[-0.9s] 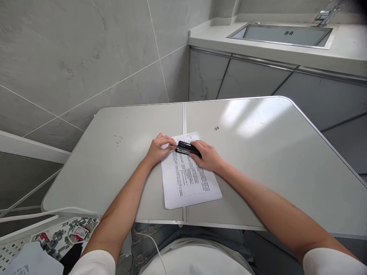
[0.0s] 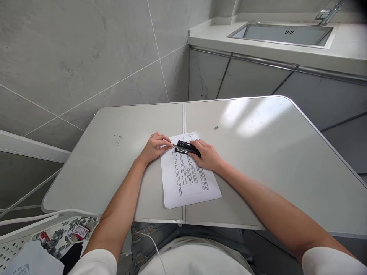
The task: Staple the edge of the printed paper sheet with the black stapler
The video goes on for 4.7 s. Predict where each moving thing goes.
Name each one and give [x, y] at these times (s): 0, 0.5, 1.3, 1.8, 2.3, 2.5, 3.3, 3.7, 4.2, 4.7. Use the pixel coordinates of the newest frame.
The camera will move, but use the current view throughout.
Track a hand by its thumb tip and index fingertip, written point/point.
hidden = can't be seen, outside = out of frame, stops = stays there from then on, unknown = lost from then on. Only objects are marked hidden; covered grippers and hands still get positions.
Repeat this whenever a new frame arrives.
black stapler: [188, 148] [185, 152] [193, 142] [215, 136] [213, 139] [211, 135] stops
printed paper sheet: [189, 173] [189, 173] [189, 173] [185, 171] [181, 175] [179, 179] stops
left hand: [172, 147]/[173, 148] [175, 150]/[175, 148] [177, 144]/[178, 143] [184, 152]/[185, 141] [184, 156]/[186, 146] [184, 159]/[188, 148] stops
right hand: [191, 153]/[189, 148] [190, 155]/[187, 150] [195, 146]/[194, 140] [212, 138]/[212, 133] [209, 142]/[204, 134] [210, 138]/[200, 133] [211, 138]/[200, 134] [211, 138]/[199, 134] [210, 138]/[199, 134] [211, 139]/[196, 137]

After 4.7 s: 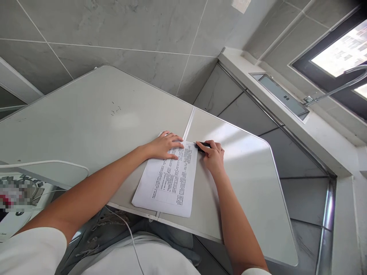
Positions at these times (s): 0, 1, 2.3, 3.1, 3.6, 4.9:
black stapler: [205, 147] [174, 164] [204, 180] [194, 183] [183, 181] [148, 161]
printed paper sheet: [167, 174] [170, 173] [170, 173] [193, 193] [182, 192] [142, 173]
left hand: [178, 159]/[184, 150] [156, 113]/[161, 125] [155, 123]/[155, 116] [155, 122]/[155, 117] [156, 122]/[150, 120] [126, 106]/[121, 119]
right hand: [207, 151]/[196, 144] [180, 173]/[178, 164] [226, 155]/[226, 157] [205, 196]/[190, 181] [187, 192]/[174, 178] [149, 158]/[146, 145]

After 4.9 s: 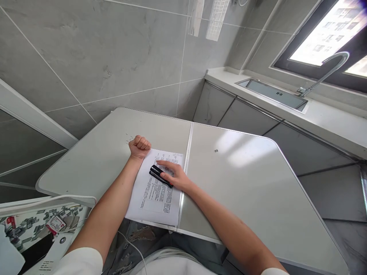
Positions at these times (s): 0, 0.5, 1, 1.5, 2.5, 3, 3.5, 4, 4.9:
small strip of staples: [216, 150] [213, 152] [213, 157] [198, 153] [166, 144] stops
left hand: [138, 134]/[136, 145] [138, 133]/[136, 144] [140, 134]/[137, 144] [142, 134]/[138, 143] [144, 135]/[138, 142] [145, 135]/[139, 141] [144, 135]/[139, 141] [143, 135]/[138, 141] [157, 143]/[150, 144]
right hand: [161, 173]/[157, 162] [215, 152]/[210, 151] [216, 158]/[213, 157] [176, 145]/[173, 146] [221, 154]/[224, 158] [219, 154]/[221, 161] stops

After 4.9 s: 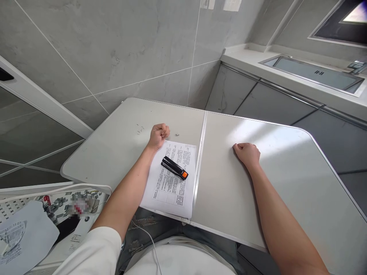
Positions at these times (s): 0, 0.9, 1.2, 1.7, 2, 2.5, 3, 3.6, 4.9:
printed paper sheet: [170, 178] [170, 178] [170, 178] [170, 178] [170, 178] [170, 178] [172, 178] [172, 178] [180, 178]
left hand: [167, 133]/[161, 135] [167, 136]/[166, 139] [168, 136]/[165, 139] [168, 134]/[163, 137] [167, 134]/[162, 137] [175, 143]/[178, 147] [186, 147]/[188, 145] [188, 147]/[191, 145] [183, 143]/[183, 144]
right hand: [236, 147]/[239, 154] [236, 147]/[241, 154] [236, 147]/[242, 154] [236, 147]/[242, 154] [236, 147]/[242, 154] [236, 147]/[239, 154] [232, 146]/[239, 153] [195, 154]/[194, 148] [200, 163]/[198, 165]

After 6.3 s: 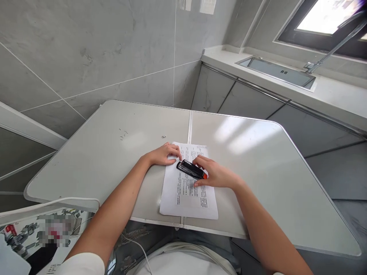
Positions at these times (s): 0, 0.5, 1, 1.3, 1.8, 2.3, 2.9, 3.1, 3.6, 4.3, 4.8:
black stapler: [192, 170] [191, 161] [192, 159] [191, 159] [191, 160] [192, 160] [191, 159] [190, 159] [193, 157] [195, 155] [197, 155]
left hand: [174, 160]/[181, 162] [176, 162]/[183, 159] [180, 165]/[180, 159] [180, 165]/[180, 160] [180, 165]/[179, 160] [180, 165]/[179, 160] [180, 165]/[177, 160] [180, 164]/[177, 160] [176, 140]/[182, 143] [177, 146]/[183, 149] [177, 146]/[182, 149]
right hand: [194, 183]/[196, 170] [195, 165]/[195, 163] [194, 163]/[194, 159] [208, 155]/[212, 166] [208, 158]/[219, 167] [209, 161]/[220, 168] [205, 156]/[212, 165] [190, 163]/[191, 155] [196, 163]/[189, 160] [196, 162]/[188, 161] [200, 159]/[190, 159]

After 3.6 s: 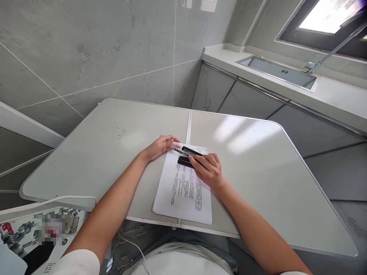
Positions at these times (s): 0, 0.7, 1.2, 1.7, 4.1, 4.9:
black stapler: [191, 157] [193, 155] [195, 154] [193, 161] [185, 167] [185, 167]
left hand: [174, 139]/[180, 142] [175, 146]/[181, 149] [175, 145]/[180, 148] [169, 133]/[171, 139] [171, 144]/[175, 140] [165, 139]/[174, 133]
right hand: [194, 163]/[187, 160] [194, 162]/[186, 161] [198, 159]/[188, 159] [194, 163]/[192, 160] [178, 173]/[178, 176] [185, 141]/[180, 145]

